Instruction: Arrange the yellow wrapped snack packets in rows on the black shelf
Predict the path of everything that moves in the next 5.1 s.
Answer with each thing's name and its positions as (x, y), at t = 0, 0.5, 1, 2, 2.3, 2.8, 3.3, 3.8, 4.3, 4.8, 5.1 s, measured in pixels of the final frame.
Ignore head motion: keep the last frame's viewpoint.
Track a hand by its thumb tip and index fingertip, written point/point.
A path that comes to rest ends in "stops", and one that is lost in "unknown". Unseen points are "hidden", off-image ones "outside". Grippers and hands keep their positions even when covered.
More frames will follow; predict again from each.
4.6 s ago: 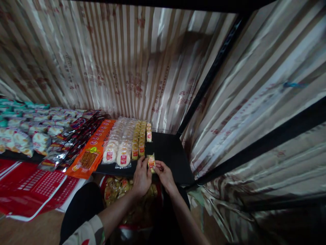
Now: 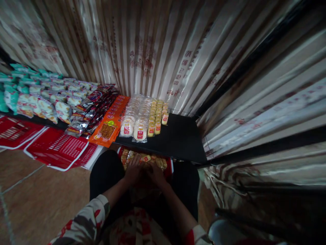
yellow wrapped snack packet: hidden (146, 166) (154, 172) (163, 160) (166, 152) (170, 130) (168, 125) (166, 123) stops
left hand: (141, 171)/(145, 163) (138, 174)/(141, 161) (149, 167)/(152, 159) (159, 166)/(155, 162) (164, 160)/(159, 156) (171, 138)/(170, 134) (172, 129)/(171, 125) (170, 128)/(168, 124) (169, 128)/(167, 125) (165, 146)/(168, 144) (144, 163)/(147, 162)
right hand: (148, 171)/(146, 164) (151, 171)/(151, 164) (159, 169)/(153, 169) (169, 165)/(165, 161) (168, 156)/(166, 153) (171, 134)/(172, 132) (169, 127)/(169, 124) (168, 126)/(167, 119) (167, 125)/(166, 120) (170, 136)/(170, 131) (155, 156)/(152, 155)

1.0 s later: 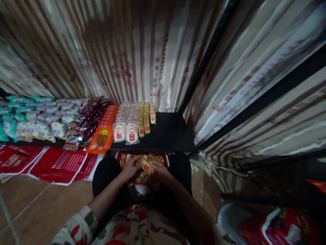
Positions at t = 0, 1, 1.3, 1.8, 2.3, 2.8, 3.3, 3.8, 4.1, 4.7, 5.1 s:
yellow wrapped snack packet: (147, 167) (154, 156) (156, 148) (158, 127) (156, 123) (154, 122) stops
left hand: (143, 164)/(145, 157) (151, 161)/(148, 159) (154, 155)/(151, 153) (158, 135)/(158, 131) (159, 127)/(158, 123) (157, 126)/(156, 123) (156, 126)/(155, 124) (155, 143)/(158, 141) (139, 162)/(142, 161) (137, 166)/(137, 160) (140, 167)/(141, 161)
right hand: (150, 163)/(146, 165) (157, 158)/(156, 156) (156, 151)/(156, 149) (159, 131)/(160, 129) (158, 125)/(157, 123) (156, 124)/(155, 119) (156, 124)/(154, 119) (159, 133)/(158, 128) (148, 154)/(145, 154) (140, 164)/(138, 165) (144, 162)/(146, 162)

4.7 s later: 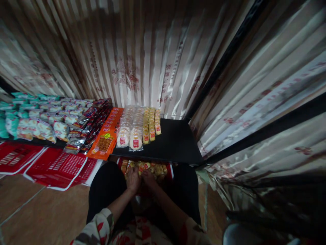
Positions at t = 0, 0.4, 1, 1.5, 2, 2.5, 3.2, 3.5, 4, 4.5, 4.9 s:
yellow wrapped snack packet: hidden (146, 170) (161, 148) (161, 133) (159, 133) stops
left hand: (139, 175)/(139, 168) (142, 177)/(144, 171) (157, 155)/(159, 150) (163, 140)/(161, 135) (161, 139)/(160, 135) (161, 139)/(160, 135) (161, 139)/(160, 135) (160, 139)/(160, 136) (144, 165)/(149, 163) (134, 182)/(135, 172) (133, 181)/(137, 170)
right hand: (142, 173)/(140, 174) (147, 171)/(149, 171) (163, 152)/(163, 146) (164, 137)/(164, 133) (162, 135)/(162, 130) (161, 136)/(160, 130) (161, 137)/(159, 132) (161, 137)/(160, 131) (151, 156)/(149, 152) (142, 178)/(139, 171) (144, 174)/(141, 170)

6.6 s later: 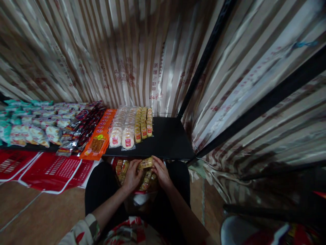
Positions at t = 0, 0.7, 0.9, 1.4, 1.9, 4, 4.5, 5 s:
yellow wrapped snack packet: (146, 163) (152, 158) (155, 157) (162, 147) (163, 130) (155, 115) stops
left hand: (140, 169)/(142, 162) (149, 153)/(151, 155) (152, 153)/(153, 152) (158, 151)/(156, 148) (158, 139)/(156, 135) unknown
right hand: (153, 160)/(152, 157) (157, 160)/(154, 162) (161, 158)/(157, 160) (163, 148)/(164, 146) (164, 131)/(164, 128) (159, 123)/(157, 119) (154, 155)/(151, 152) (140, 172)/(136, 168)

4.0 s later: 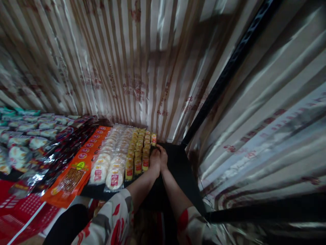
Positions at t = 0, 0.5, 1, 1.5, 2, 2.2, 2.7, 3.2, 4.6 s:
yellow wrapped snack packet: hidden hidden hidden hidden (114, 231) (116, 233) (128, 225) (140, 193) (142, 172)
right hand: (158, 153)/(156, 147) (146, 210)/(142, 201) (123, 231)/(119, 220) (123, 230)/(121, 221) (118, 241)/(119, 228) (117, 240)/(120, 230) (130, 228)/(132, 217) (144, 193)/(145, 187) unknown

